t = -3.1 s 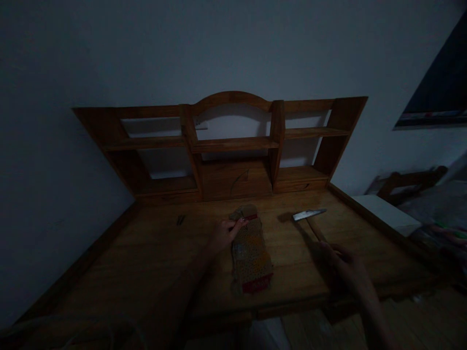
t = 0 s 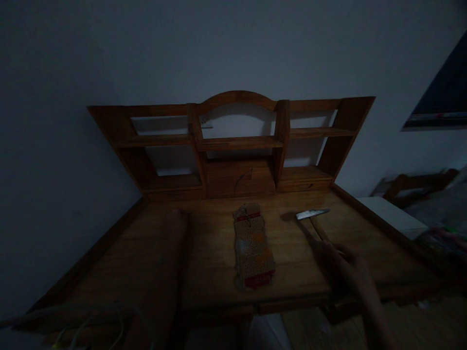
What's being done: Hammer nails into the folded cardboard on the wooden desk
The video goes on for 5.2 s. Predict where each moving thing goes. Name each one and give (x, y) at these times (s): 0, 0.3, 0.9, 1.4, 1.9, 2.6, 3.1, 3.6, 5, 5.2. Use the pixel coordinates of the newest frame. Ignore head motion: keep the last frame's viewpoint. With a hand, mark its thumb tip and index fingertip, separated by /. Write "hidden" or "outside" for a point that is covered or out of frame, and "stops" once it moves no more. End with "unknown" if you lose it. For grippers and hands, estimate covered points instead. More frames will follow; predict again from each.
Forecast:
hammer with wooden handle: (322, 233) (322, 233) (321, 232) (319, 233) (320, 233) (320, 232) (319, 233) (320, 233) (281, 225) (280, 225)
small metal nail: hidden (182, 199) (247, 222) (249, 227) (251, 230) stops
right hand: (327, 247)/(325, 246) (329, 247)/(325, 245) (327, 247)/(324, 246) (326, 246)/(323, 245) (326, 246)/(323, 244) (325, 245)/(323, 245) (325, 246)/(322, 245) (325, 244)/(323, 242) (287, 231)/(291, 229) (287, 232)/(290, 231)

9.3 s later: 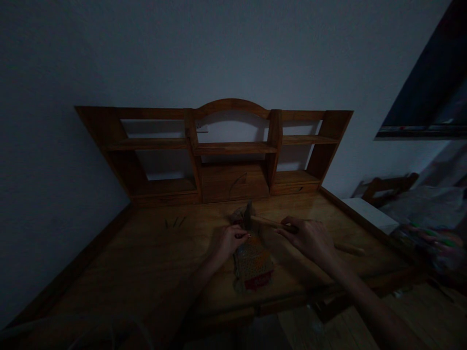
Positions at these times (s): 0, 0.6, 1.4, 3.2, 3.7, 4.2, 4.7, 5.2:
hammer with wooden handle: (276, 225) (275, 225) (276, 225) (298, 238) stops
small metal nail: (248, 235) (248, 235) (249, 235) (247, 225) stops
small metal nail: (182, 221) (182, 221) (182, 221) hidden hidden hidden (249, 234) (249, 234)
right hand: (280, 229)/(284, 225) (281, 230)/(284, 226) (281, 230)/(285, 227) (313, 246)/(312, 253) stops

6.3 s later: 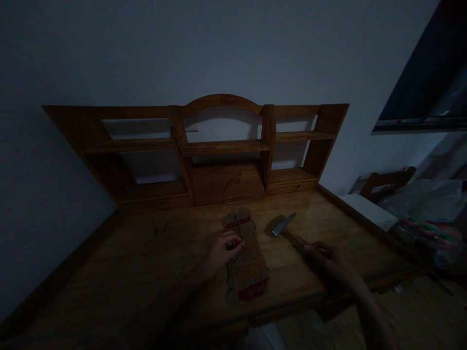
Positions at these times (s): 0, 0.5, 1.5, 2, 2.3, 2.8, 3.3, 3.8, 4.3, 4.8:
hammer with wooden handle: (295, 240) (294, 240) (294, 240) (295, 240) (295, 241) (294, 240) (295, 240) (295, 241) (292, 236) (277, 240)
right hand: (309, 249)/(309, 256) (309, 249)/(309, 256) (309, 249)/(309, 255) (309, 249)/(308, 256) (309, 249)/(309, 255) (310, 249)/(309, 255) (309, 249)/(308, 255) (308, 247)/(308, 254) (302, 249)/(301, 237) (285, 249)/(282, 238)

